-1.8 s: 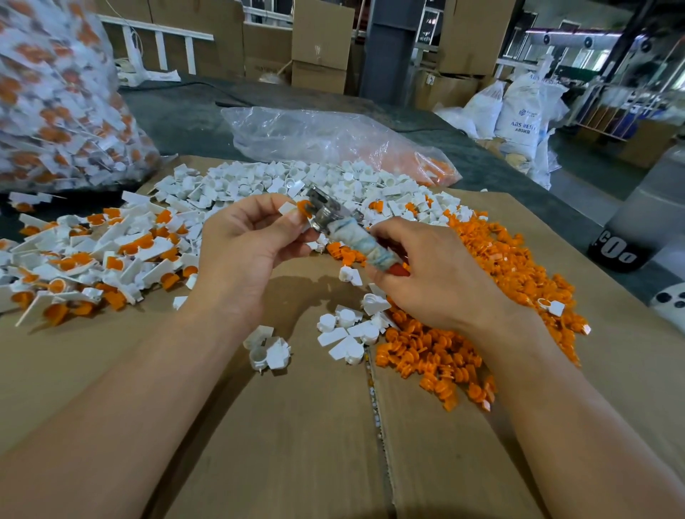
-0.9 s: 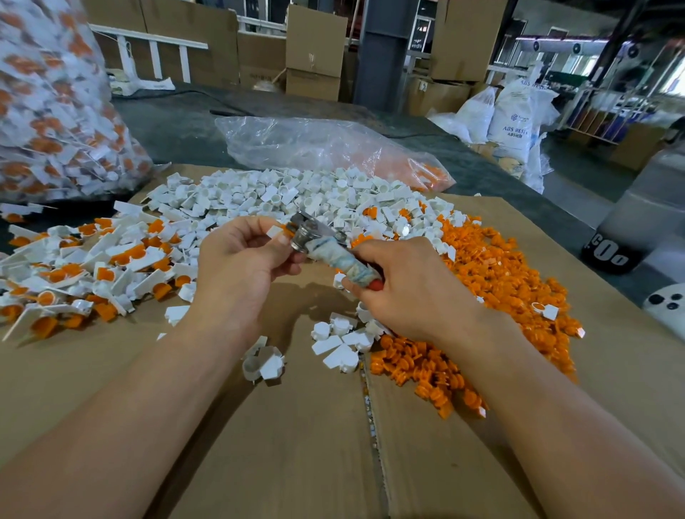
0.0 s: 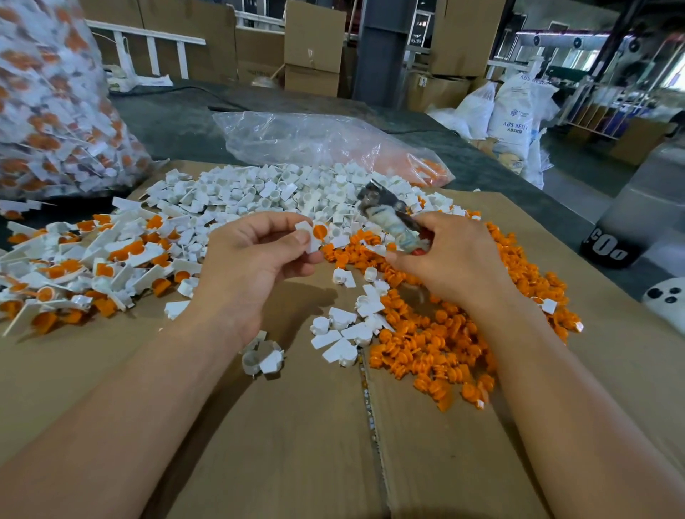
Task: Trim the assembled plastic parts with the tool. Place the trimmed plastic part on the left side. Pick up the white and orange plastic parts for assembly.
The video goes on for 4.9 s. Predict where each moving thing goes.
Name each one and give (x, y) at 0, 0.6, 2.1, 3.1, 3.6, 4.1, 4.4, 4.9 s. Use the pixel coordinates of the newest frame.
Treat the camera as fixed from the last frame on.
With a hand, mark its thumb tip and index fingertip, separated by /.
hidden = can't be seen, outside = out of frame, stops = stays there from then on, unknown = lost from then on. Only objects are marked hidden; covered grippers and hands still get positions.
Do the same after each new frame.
pliers with cloth-wrapped handle: (400, 229) (408, 255) (413, 270) (467, 276) stops
assembled white and orange plastic part: (312, 233) (322, 247) hidden hidden hidden hidden hidden hidden
white plastic part: hidden hidden hidden (313, 264) (314, 263) (318, 264) (324, 259) (320, 248)
orange plastic cap: hidden hidden hidden hidden (388, 283) (346, 256) (343, 258) (334, 254)
left hand: (308, 237)/(312, 224) (318, 247)/(324, 229) (275, 248)/(277, 205) (324, 262)/(315, 273) (316, 276)/(315, 262) (327, 277)/(327, 270) (332, 273)/(335, 256) (327, 262)/(333, 251)
right hand: (381, 246)/(403, 230) (380, 271)/(414, 235) (390, 242)/(402, 223) (375, 287)/(377, 290) (377, 289)/(380, 280) (343, 261)/(343, 252) (340, 263)/(342, 261) (327, 260)/(323, 250)

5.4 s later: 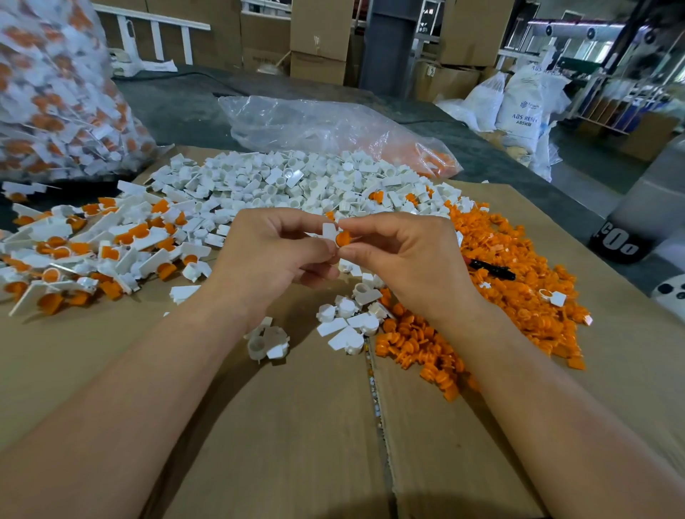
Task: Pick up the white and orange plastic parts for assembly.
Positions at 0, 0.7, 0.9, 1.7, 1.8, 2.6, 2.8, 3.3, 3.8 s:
left hand: (333, 248)/(345, 236) (335, 248)/(330, 243) (336, 246)/(331, 244) (337, 250)/(331, 249) (336, 250)/(330, 247) (337, 251)/(332, 251) (339, 255)/(334, 256) (335, 253)/(336, 258) (340, 249)/(331, 244)
right hand: (338, 245)/(334, 206) (334, 255)/(330, 220) (332, 255)/(327, 216) (336, 253)/(337, 205) (336, 253)/(336, 203) (341, 256)/(330, 213) (343, 256)/(332, 212) (338, 248)/(332, 201) (339, 252)/(336, 206)

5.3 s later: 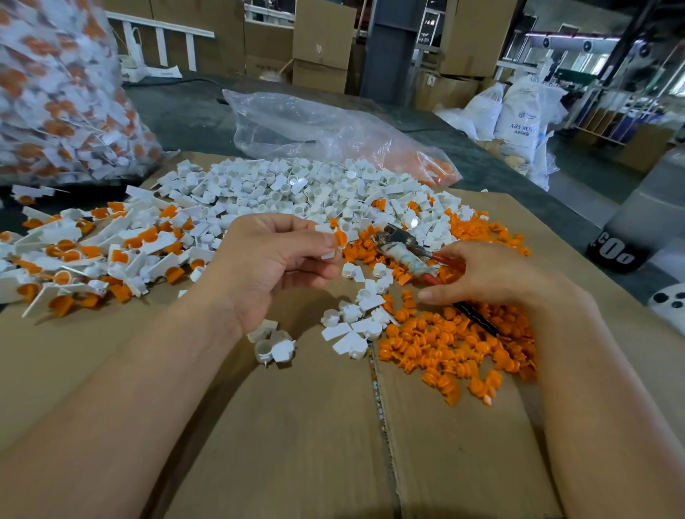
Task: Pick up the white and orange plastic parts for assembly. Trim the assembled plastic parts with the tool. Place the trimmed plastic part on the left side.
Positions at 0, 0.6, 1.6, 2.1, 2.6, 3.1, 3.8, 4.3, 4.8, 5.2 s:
pliers with cloth-wrapped handle: (422, 270) (421, 238) (372, 240) (370, 243) (355, 248) (352, 248) (392, 230) (400, 257) stops
white plastic part: (325, 231) (319, 224) (294, 195) (295, 200) (286, 215) (282, 216) (298, 218) (293, 215) (165, 170) hidden
orange plastic cap: (340, 238) (332, 227) (307, 195) (309, 201) (299, 215) (294, 214) (310, 216) (302, 209) (160, 158) hidden
left hand: (340, 247)/(332, 245) (330, 240)/(326, 237) (310, 200)/(304, 199) (309, 204)/(305, 207) (299, 222)/(297, 222) (295, 224)/(294, 224) (309, 218)/(309, 223) (300, 225)/(299, 226) (165, 173)/(185, 170) (260, 221)/(261, 199)
right hand: (409, 296)/(430, 251) (430, 266)/(428, 238) (356, 253)/(373, 240) (350, 257)/(372, 261) (346, 266)/(369, 271) (352, 268)/(362, 265) (378, 245)/(397, 214) (376, 270)/(405, 232) stops

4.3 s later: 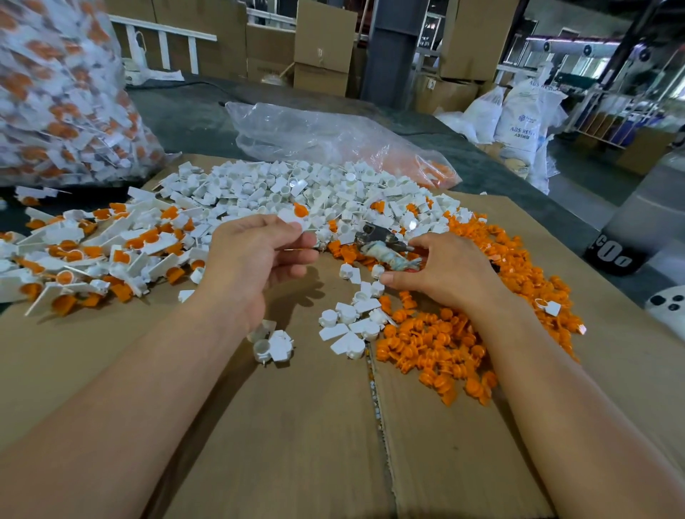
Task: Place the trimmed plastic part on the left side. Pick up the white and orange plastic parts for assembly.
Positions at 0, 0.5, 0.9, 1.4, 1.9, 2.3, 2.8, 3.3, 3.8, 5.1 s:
pliers with cloth-wrapped handle: (398, 259) (401, 262) (400, 261) (406, 270) (474, 279) stops
white plastic part: (292, 216) (166, 172) hidden hidden hidden hidden hidden hidden hidden hidden
orange plastic cap: (301, 211) (162, 159) hidden hidden hidden hidden hidden hidden hidden hidden
white plastic part: hidden (269, 256) (269, 256) (273, 257) (313, 243) (323, 251) (333, 261) (332, 251) (337, 240) (334, 240)
orange plastic cap: hidden hidden hidden hidden hidden hidden (363, 242) (358, 242) (346, 242) (340, 245)
left hand: (299, 226)/(298, 227) (166, 175)/(186, 171) (260, 222)/(261, 201) (266, 252)/(269, 245) (308, 229)/(313, 226) (316, 239)/(324, 235) (326, 247)/(334, 247) (334, 268)/(341, 241) (335, 255)/(343, 244) (347, 264)/(346, 229)
right hand: (375, 271)/(404, 234) (374, 272)/(404, 239) (374, 274)/(405, 239) (371, 267)/(400, 237) (367, 260)/(376, 273) (371, 304)/(367, 292) (354, 248)/(345, 227) (359, 240)/(350, 235) (347, 243)/(344, 236) (341, 247)/(336, 228)

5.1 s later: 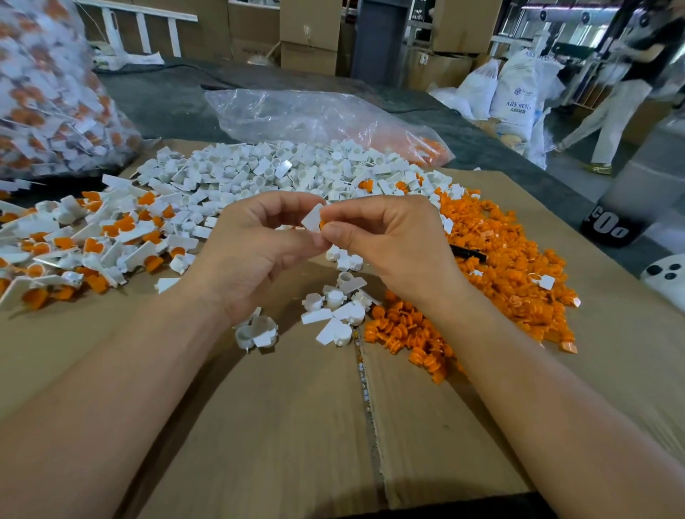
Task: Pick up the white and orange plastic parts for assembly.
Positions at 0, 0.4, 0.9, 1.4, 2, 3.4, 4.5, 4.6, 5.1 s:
left hand: (329, 244)/(328, 208) (311, 213)/(320, 208) (327, 238)/(321, 228) (324, 234)/(320, 224) (326, 243)/(318, 232) (319, 238)/(314, 231) stops
right hand: (324, 228)/(319, 208) (317, 232)/(313, 209) (318, 236)/(312, 199) (314, 246)/(315, 213) (318, 248)/(313, 220) stops

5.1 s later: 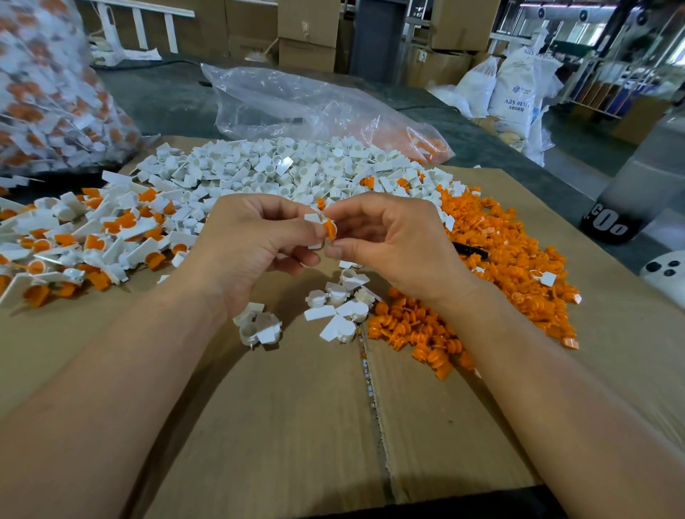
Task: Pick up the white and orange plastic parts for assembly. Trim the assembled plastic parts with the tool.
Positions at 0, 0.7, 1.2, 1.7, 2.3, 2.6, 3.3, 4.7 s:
pliers with cloth-wrapped handle: (464, 249) (392, 247) (418, 181) (378, 202) (357, 217) (351, 221) (343, 227) (411, 229)
white plastic part: (316, 222) (305, 212) (296, 209) (276, 181) (278, 182) (272, 188) (267, 193) hidden
orange plastic cap: (330, 229) (319, 218) (311, 213) (292, 177) (293, 178) (287, 185) (280, 189) hidden
left hand: (326, 234)/(322, 226) (321, 223)/(312, 215) (307, 219)/(303, 213) (291, 181)/(286, 178) (294, 182)/(289, 180) (288, 190)/(286, 190) (285, 203)/(280, 198) (196, 170)/(200, 164)
right hand: (322, 248)/(319, 215) (378, 274)/(404, 232) (422, 207)/(420, 195) (362, 214)/(368, 201) (339, 235)/(362, 241) (343, 240)/(352, 238) (339, 242)/(353, 240) (388, 240)/(427, 225)

